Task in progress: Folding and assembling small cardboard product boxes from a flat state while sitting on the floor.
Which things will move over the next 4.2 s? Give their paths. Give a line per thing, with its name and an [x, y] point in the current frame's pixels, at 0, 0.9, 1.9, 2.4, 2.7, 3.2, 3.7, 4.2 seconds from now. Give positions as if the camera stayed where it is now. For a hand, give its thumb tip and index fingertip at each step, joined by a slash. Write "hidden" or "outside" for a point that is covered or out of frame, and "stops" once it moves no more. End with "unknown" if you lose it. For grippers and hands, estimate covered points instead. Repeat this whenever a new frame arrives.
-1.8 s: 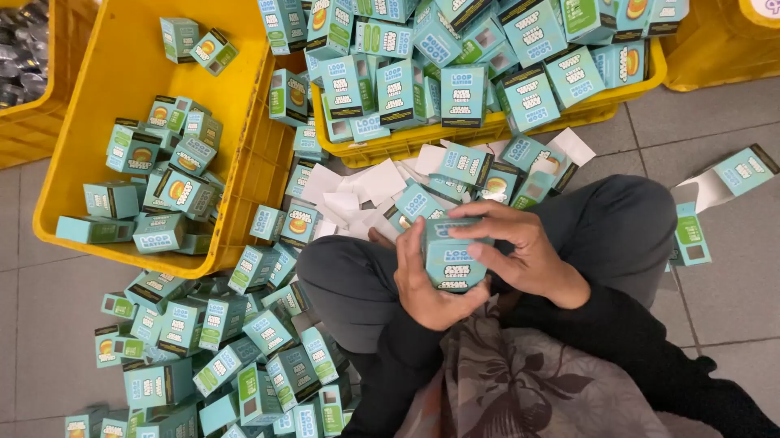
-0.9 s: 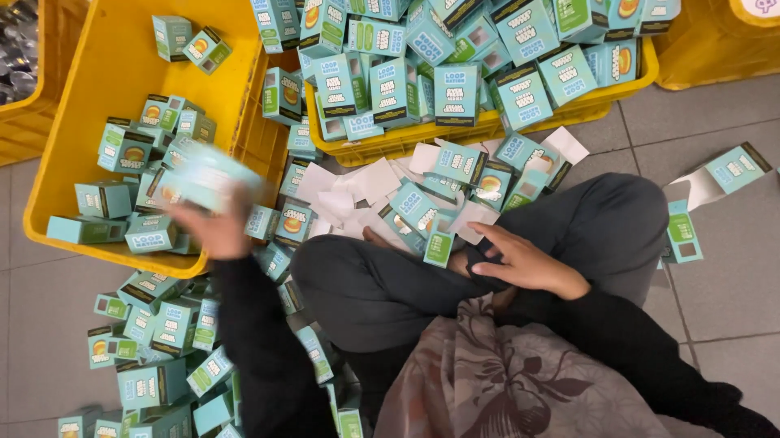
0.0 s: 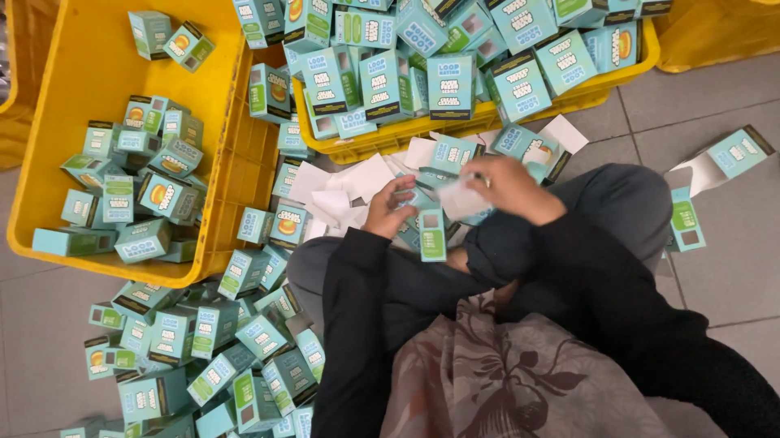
teal product box: [436, 207] [240, 205] [236, 202] [280, 197] [349, 206] [355, 188] [358, 193] [359, 198]
white cardboard insert: hidden hidden hidden [374, 177] [405, 182] [429, 162] [394, 180] [374, 186]
left hand: [417, 214]/[412, 177] [276, 194]/[267, 208] [287, 195]/[269, 207] [339, 192]/[293, 191] [356, 212]/[347, 197] [383, 205]/[357, 184] [385, 199]/[354, 176] [377, 193]/[356, 176]
right hand: [473, 181]/[463, 177] [385, 200]/[359, 173] [367, 203]/[377, 162] [372, 202]/[372, 166] [422, 181]/[411, 174] [438, 161]/[434, 143] [402, 180]/[391, 164] [385, 188]/[377, 169]

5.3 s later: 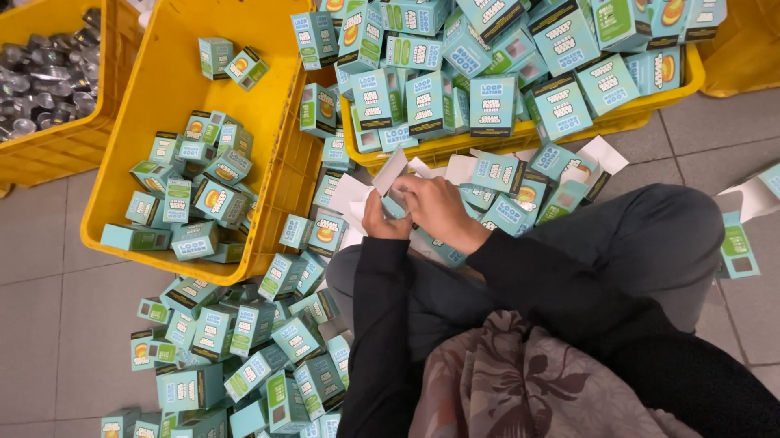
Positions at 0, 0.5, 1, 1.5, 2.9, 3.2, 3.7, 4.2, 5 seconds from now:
teal product box: [394, 201] [417, 212] [453, 259] [452, 244] [441, 249] [168, 194] [179, 205] stops
teal product box: [488, 244] [488, 244] [488, 244] [488, 244] [488, 244] [488, 244] [483, 235] [462, 205] [363, 212]
left hand: [408, 197]/[387, 185] [449, 229]/[410, 205] [460, 254]/[435, 237] [501, 266]/[395, 223] [471, 257]/[427, 216] [205, 200]/[127, 203] [382, 197]/[344, 173] [448, 230]/[428, 198] [352, 208]/[363, 175]
right hand: [405, 193]/[393, 189] [449, 205]/[451, 175] [468, 241]/[463, 235] [465, 229]/[467, 220] [474, 253]/[469, 211] [513, 265]/[501, 236] [511, 233]/[480, 208] [466, 234]/[478, 186] [440, 208]/[427, 187]

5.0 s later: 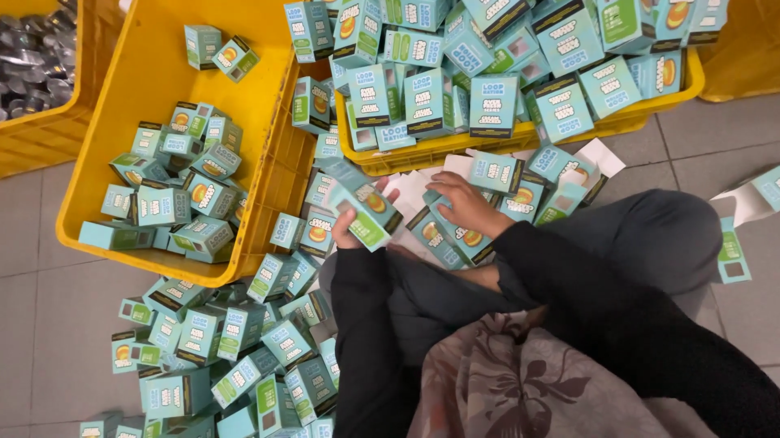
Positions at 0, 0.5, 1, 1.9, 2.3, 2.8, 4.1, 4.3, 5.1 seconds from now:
teal product box: [363, 214] [357, 190] [360, 197] [369, 198] [363, 194] [361, 194] [383, 196] [383, 199] [496, 167]
white cardboard insert: hidden hidden hidden hidden hidden [410, 190] [679, 221] [673, 221] [618, 142]
flat teal box blank: hidden hidden [458, 171] [549, 178] stops
left hand: [351, 209]/[361, 174] [336, 184]/[355, 189] [336, 189]/[351, 193] [337, 190]/[351, 194] [339, 189]/[351, 195] [344, 189]/[351, 196] [342, 194]/[352, 189] [341, 189]/[350, 194] [465, 196]/[433, 175]
right hand: [440, 208]/[426, 186] [421, 190]/[415, 184] [497, 154]/[490, 150] [495, 174]/[487, 168] [414, 205]/[419, 185] [411, 194]/[410, 190] [684, 237]/[695, 208] [679, 233]/[677, 223] [617, 155]/[629, 128]

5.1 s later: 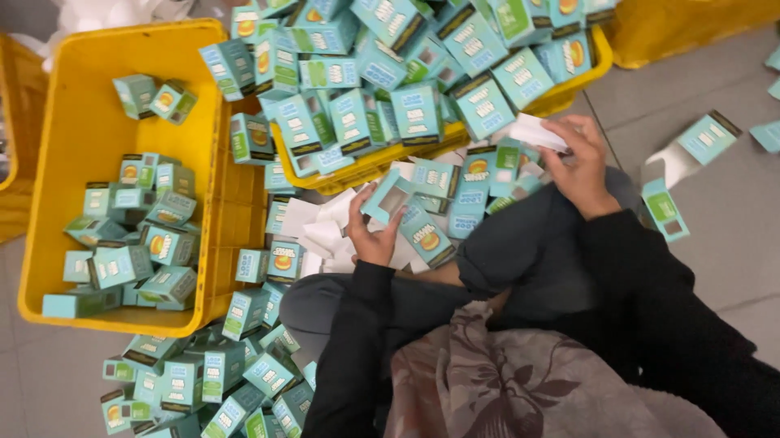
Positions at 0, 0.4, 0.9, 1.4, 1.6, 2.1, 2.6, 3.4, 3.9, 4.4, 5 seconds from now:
teal product box: [388, 197] [368, 189] [388, 193] [388, 204] [389, 206] [392, 194] [393, 201] [387, 201] [386, 201] [391, 199] [406, 237]
white cardboard insert: [537, 134] [540, 142] [420, 255] [439, 222] [435, 228] [399, 284] [399, 250] [398, 199] hidden hidden hidden
left hand: [407, 207]/[370, 192] [393, 195]/[350, 184] [404, 202]/[372, 190] [405, 213]/[369, 198] [406, 214]/[369, 198] [405, 209]/[368, 193] [403, 210]/[373, 197] [409, 208]/[374, 196] [402, 203]/[371, 196] [398, 202]/[372, 198] [412, 248]/[375, 218]
right hand: [539, 145]/[544, 119] [538, 156]/[548, 125] [443, 256]/[409, 257] [454, 230]/[427, 211] [449, 236]/[423, 217] [415, 289]/[378, 279] [414, 265]/[408, 265] [402, 205]/[384, 203] [398, 201]/[404, 218] [394, 202]/[396, 206] [425, 242]/[433, 184]

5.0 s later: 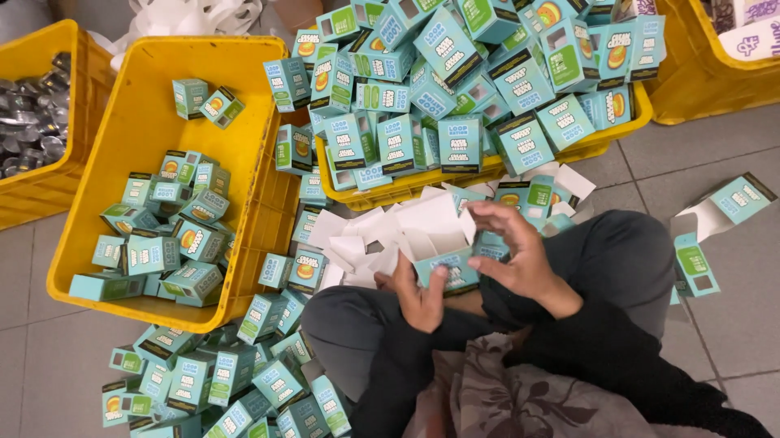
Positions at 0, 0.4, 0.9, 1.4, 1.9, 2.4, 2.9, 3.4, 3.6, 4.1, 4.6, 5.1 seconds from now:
teal product box: [441, 255] [459, 278] [462, 295] [457, 267] [460, 265] [451, 265] [453, 273] [436, 280] [285, 243] [170, 197] [164, 182] [164, 182]
flat teal box blank: [435, 257] [435, 257] [435, 257] [435, 257] [435, 257] [435, 257] [435, 257] [435, 257] [435, 257] [435, 257] [442, 246] [469, 243]
left hand: [444, 268]/[411, 235] [452, 290]/[431, 261] [452, 296]/[443, 258] [499, 286]/[401, 244] [496, 282]/[399, 245] [492, 278]/[391, 247] [496, 285]/[424, 243] [461, 304]/[417, 248] [321, 259]/[247, 223] [207, 196]/[148, 188] [405, 238]/[389, 218] [416, 244]/[394, 233]
right hand: [461, 262]/[474, 207] [483, 276]/[470, 246] [484, 290]/[491, 275] [488, 286]/[499, 229] [475, 249]/[467, 232] [472, 261]/[462, 247] [461, 269]/[453, 252] [465, 275]/[459, 248] [494, 286]/[489, 262] [494, 278]/[485, 254] [435, 276]/[446, 238] [459, 222]/[465, 183]

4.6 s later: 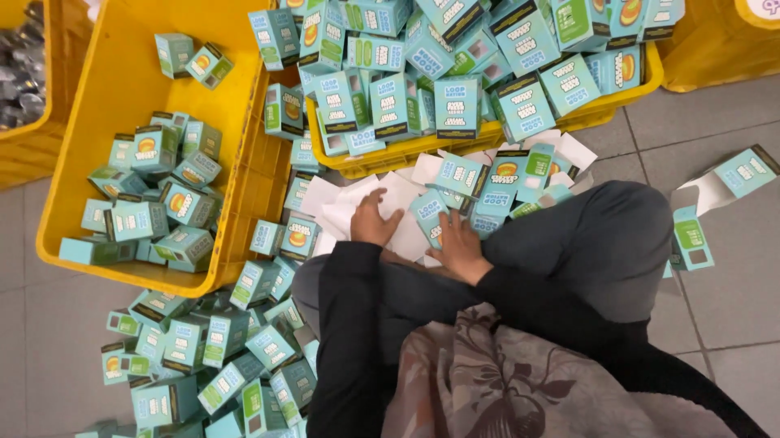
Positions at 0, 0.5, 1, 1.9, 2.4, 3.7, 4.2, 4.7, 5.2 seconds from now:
teal product box: [461, 175] [450, 174] [354, 191] [312, 201] [313, 203] [329, 199] [332, 198] [355, 184] [373, 192]
white cardboard insert: hidden hidden hidden hidden [401, 198] [636, 204] [632, 207] [639, 213] [491, 195]
flat teal box blank: [435, 219] [459, 216] stops
left hand: [401, 211]/[385, 191] [412, 218]/[390, 206] [368, 193]/[351, 190] [323, 191]/[314, 196] [326, 193]/[316, 200] [332, 195]/[321, 197] [343, 195]/[326, 192] [377, 196]/[342, 183] [398, 200]/[365, 184]
right hand: [431, 250]/[443, 212] [457, 196]/[464, 155] [381, 232]/[391, 185] [404, 203]/[402, 183] [402, 202]/[399, 200] [622, 230]/[641, 221] [639, 228]/[639, 212] [632, 235]/[643, 212] [500, 209]/[494, 183]

